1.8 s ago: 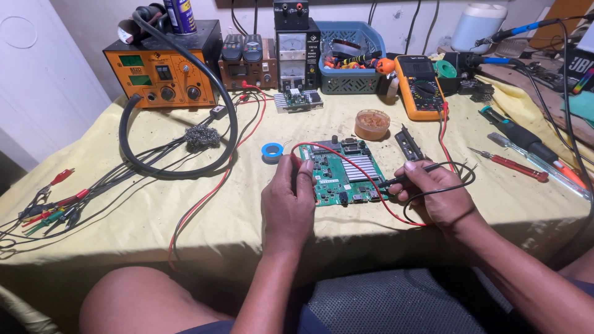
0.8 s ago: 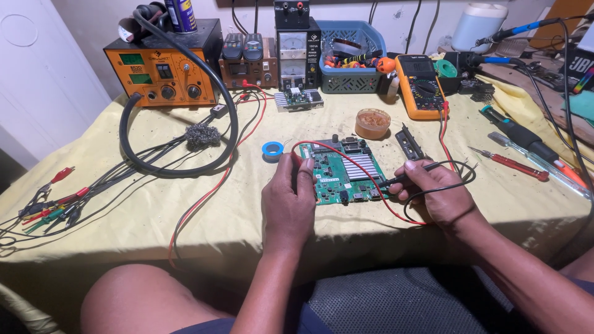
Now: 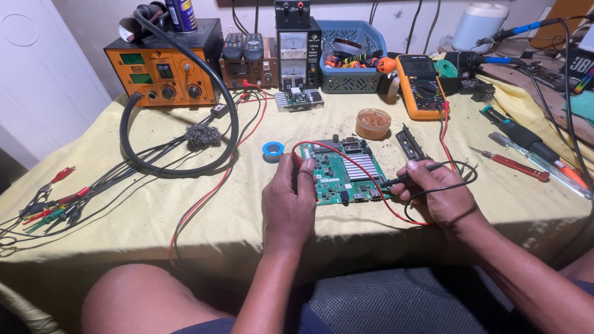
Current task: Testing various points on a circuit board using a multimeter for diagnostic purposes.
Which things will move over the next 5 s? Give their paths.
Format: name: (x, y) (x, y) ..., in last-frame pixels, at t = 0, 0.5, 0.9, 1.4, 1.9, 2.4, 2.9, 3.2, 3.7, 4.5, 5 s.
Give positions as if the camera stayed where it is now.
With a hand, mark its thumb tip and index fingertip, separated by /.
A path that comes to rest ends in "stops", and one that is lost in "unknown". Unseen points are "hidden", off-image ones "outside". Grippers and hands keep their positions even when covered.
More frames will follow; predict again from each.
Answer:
right hand: (407, 164)/(397, 174) (406, 163)/(397, 173) (405, 163)/(395, 174) (405, 164)/(395, 173) (405, 164)/(395, 173) (405, 165)/(395, 173) (404, 165)/(395, 174) (404, 165)/(395, 173) (407, 162)/(396, 172) (413, 157)/(399, 170) (417, 154)/(400, 169)

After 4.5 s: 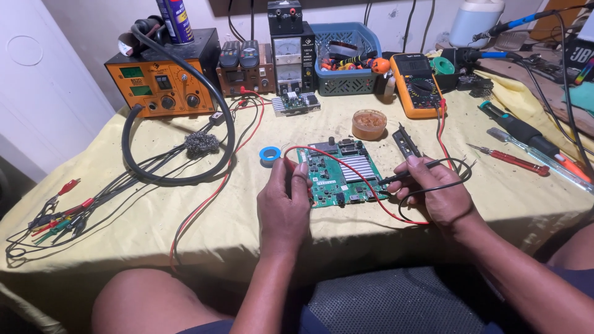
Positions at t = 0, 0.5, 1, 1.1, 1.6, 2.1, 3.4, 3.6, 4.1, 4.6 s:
black multimeter probe: (401, 176) (401, 175) (403, 173) (400, 171) (374, 166) (367, 178) stops
right hand: (407, 157)/(394, 170) (411, 154)/(395, 169) (410, 154)/(393, 167) (406, 156)/(391, 166) (379, 160)/(375, 158) (366, 175)/(364, 170) stops

